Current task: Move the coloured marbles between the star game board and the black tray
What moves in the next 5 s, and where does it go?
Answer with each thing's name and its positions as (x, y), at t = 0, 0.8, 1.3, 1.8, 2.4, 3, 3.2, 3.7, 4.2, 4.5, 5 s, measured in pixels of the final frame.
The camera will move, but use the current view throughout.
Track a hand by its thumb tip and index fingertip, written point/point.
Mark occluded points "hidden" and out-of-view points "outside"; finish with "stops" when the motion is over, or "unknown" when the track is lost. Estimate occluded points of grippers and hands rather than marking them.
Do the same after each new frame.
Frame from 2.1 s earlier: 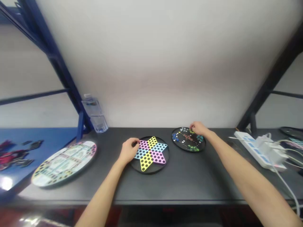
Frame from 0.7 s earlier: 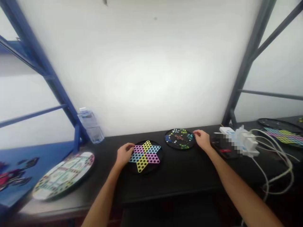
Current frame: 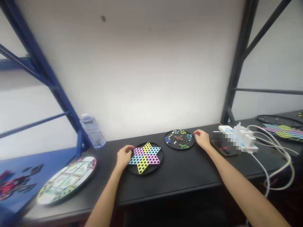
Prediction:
star game board: (145, 158) (149, 158) (149, 153) (148, 150) stops
left hand: (130, 151)/(134, 147) (132, 153)/(133, 146) (133, 150)/(134, 146) (124, 149)/(125, 148) (123, 153)/(125, 150) stops
right hand: (197, 134)/(194, 133) (198, 135)/(195, 133) (197, 135)/(195, 133) (200, 139)/(196, 135) (198, 139)/(194, 135) (198, 139)/(193, 136) (198, 139)/(193, 136) (197, 139)/(193, 137) (197, 139)/(193, 137) (197, 139)/(194, 137) (188, 142)/(186, 142)

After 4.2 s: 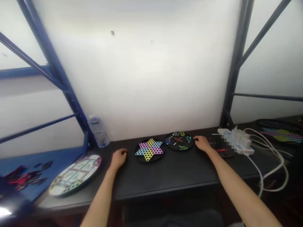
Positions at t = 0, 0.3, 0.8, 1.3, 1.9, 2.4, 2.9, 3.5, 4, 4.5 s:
bunch of green marbles: (183, 148) (183, 148) (183, 148) (183, 148) (183, 148) (186, 143) (191, 141) (185, 146) (189, 140) (190, 140)
right hand: (197, 141)/(193, 139) (197, 141)/(193, 139) (187, 143)/(185, 143) (188, 143)/(186, 144) (187, 148)/(186, 147) (187, 144)/(186, 143) (191, 134)/(191, 138) (187, 147)/(183, 147) (188, 137)/(187, 139) (186, 138)/(189, 141)

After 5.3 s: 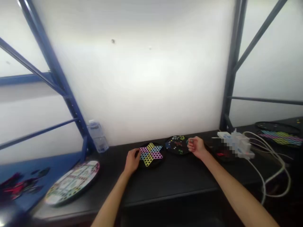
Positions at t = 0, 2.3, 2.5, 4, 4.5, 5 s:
bunch of green marbles: (191, 145) (192, 144) hidden hidden hidden (179, 144)

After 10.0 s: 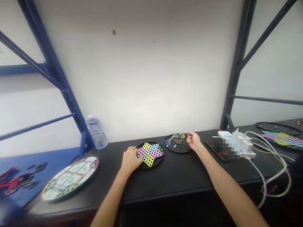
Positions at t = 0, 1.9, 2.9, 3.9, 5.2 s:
right hand: (188, 132)/(189, 135) (182, 140)/(180, 138) unknown

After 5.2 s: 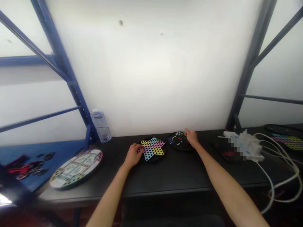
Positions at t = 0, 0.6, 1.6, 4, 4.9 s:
left hand: (143, 149)/(144, 147) (143, 149)/(144, 148) (143, 149)/(144, 148) (141, 148)/(140, 153) (141, 148)/(140, 152)
right hand: (186, 129)/(185, 135) (179, 139)/(181, 137) (181, 133)/(182, 137) (160, 135)/(160, 141) (162, 147)/(161, 145)

